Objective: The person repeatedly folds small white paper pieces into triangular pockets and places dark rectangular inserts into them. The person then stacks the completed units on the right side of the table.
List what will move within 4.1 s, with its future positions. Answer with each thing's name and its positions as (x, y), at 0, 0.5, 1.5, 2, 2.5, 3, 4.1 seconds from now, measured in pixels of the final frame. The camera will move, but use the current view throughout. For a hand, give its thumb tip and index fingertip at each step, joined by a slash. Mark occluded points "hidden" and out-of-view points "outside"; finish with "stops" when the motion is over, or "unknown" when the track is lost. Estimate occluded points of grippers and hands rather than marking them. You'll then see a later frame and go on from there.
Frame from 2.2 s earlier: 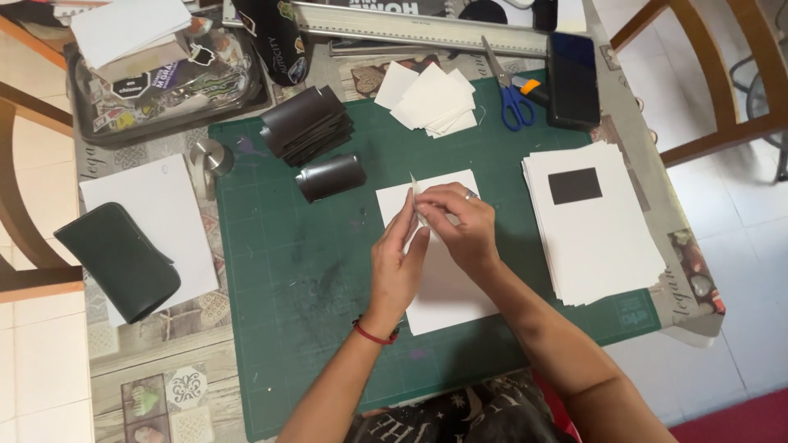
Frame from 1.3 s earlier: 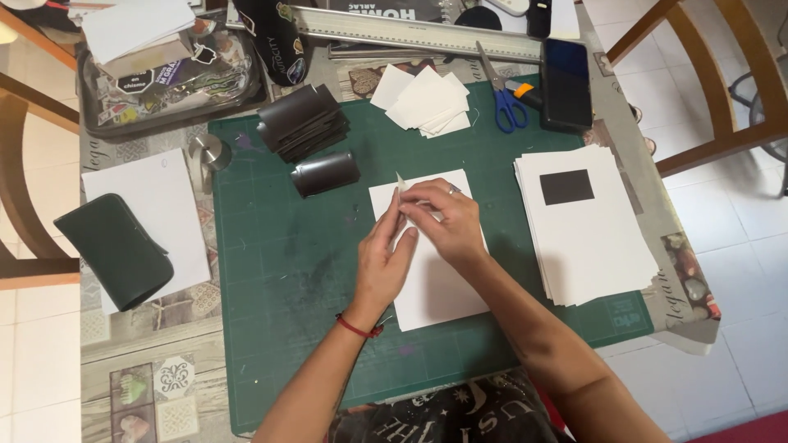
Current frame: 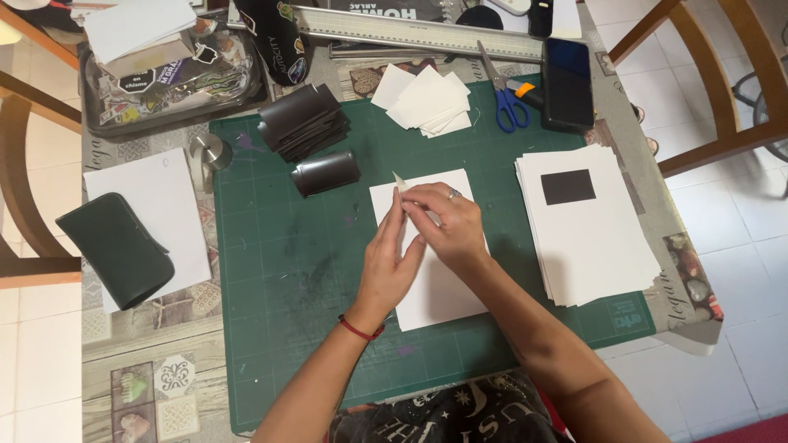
black rectangular adhesive piece: hidden hidden hidden (399, 214) (380, 179) (398, 187) (417, 201)
small white backing paper: (401, 186) (403, 185) (410, 192) (407, 198) (422, 105) (417, 97) (417, 97)
left hand: (424, 237)/(397, 189) (423, 240)/(395, 193) (415, 234)/(405, 193) (387, 215)/(396, 208) (343, 198)/(354, 195) (362, 205)/(373, 196) (421, 260)/(424, 246)
right hand: (405, 203)/(402, 198) (407, 202)/(402, 198) (410, 207)/(412, 206) (401, 216)/(407, 216) (459, 101)/(457, 101) (428, 185)/(421, 182) (439, 188)/(441, 201)

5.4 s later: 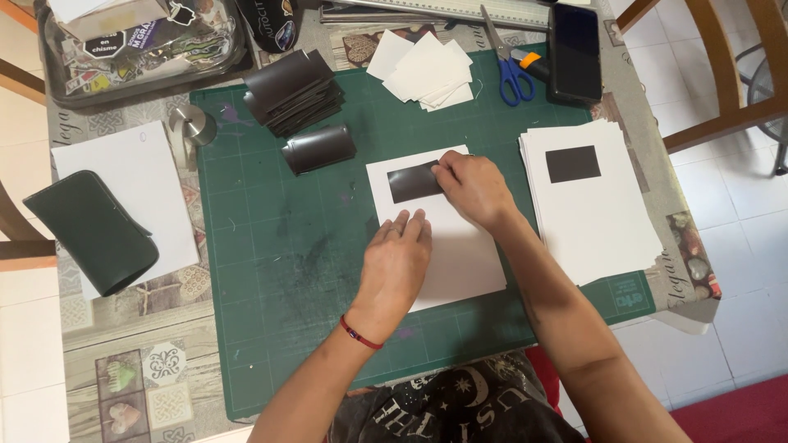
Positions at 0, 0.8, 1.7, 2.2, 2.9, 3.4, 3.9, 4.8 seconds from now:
left hand: (414, 246)/(425, 227) (410, 247)/(425, 226) (406, 246)/(425, 225) (407, 245)/(425, 225) (410, 242)/(421, 224) (421, 246)/(425, 225) (427, 248)/(425, 225) (409, 206)/(410, 201)
right hand: (438, 171)/(444, 180) (433, 174)/(444, 181) (424, 178)/(449, 178) (446, 158)/(461, 170) (389, 188)/(422, 154) (441, 181)/(476, 142) (418, 156)/(427, 123) (446, 314)/(443, 266)

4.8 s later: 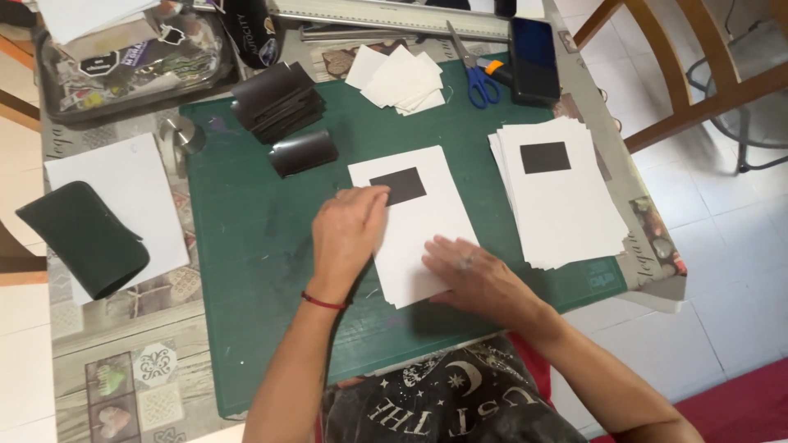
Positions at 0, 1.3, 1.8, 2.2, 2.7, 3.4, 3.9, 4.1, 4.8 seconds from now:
black rectangular adhesive piece: (399, 186) (544, 150) stops
white card sheet: (415, 226) (559, 194) stops
small white backing paper: hidden hidden hidden hidden hidden (383, 174) (390, 161) stops
left hand: (386, 199)/(387, 195) (368, 191)/(369, 182) (415, 221)/(398, 230) (414, 221)/(393, 234) (415, 216)/(396, 228) (368, 184)/(368, 166) (408, 219)/(382, 165) stops
right hand: (427, 301)/(422, 255) (568, 255)/(553, 235) (364, 164)/(348, 152) (328, 157)/(326, 154) (321, 165)/(318, 154) (392, 172)/(395, 155) (389, 179)/(387, 174) (393, 176)/(389, 172) (398, 170)/(393, 168)

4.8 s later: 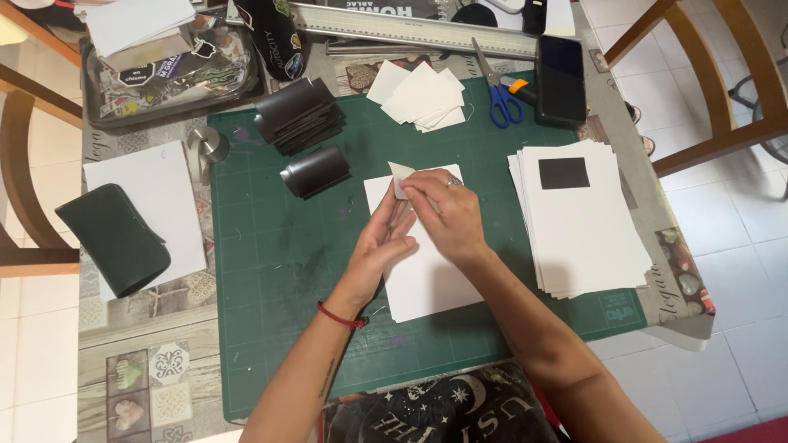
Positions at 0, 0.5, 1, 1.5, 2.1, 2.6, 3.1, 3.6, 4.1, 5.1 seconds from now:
black rectangular adhesive piece: hidden hidden hidden hidden (376, 184) (380, 190) (436, 160) (413, 190) (410, 193) (408, 195)
small white backing paper: (401, 178) (400, 175) (400, 187) (400, 190) (418, 94) stops
left hand: (416, 243)/(396, 182) (419, 244)/(396, 181) (392, 211)/(395, 189) (383, 208)/(387, 196) (340, 193)/(348, 191) (343, 195)/(349, 185) (412, 223)/(404, 207) (426, 261)/(402, 219) (424, 261)/(378, 218) (425, 262)/(377, 211)
right hand: (409, 189)/(403, 186) (402, 196)/(399, 185) (399, 203)/(399, 201) (385, 212)/(394, 201) (446, 91)/(449, 94) (411, 181)/(405, 160) (460, 156)/(456, 170) (438, 184)/(432, 197) (434, 186)/(428, 200) (433, 192)/(428, 206)

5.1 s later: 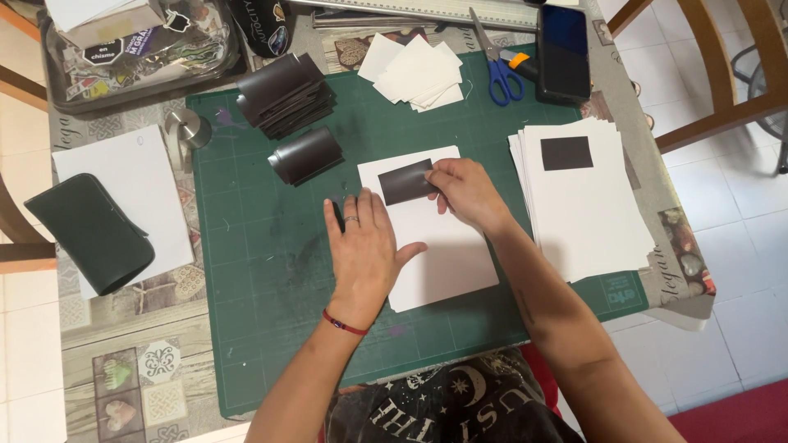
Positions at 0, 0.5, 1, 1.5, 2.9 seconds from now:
right hand: (432, 177)/(426, 192) (432, 178)/(426, 193) (432, 177)/(427, 194) (428, 177)/(436, 191) (427, 173)/(457, 169)

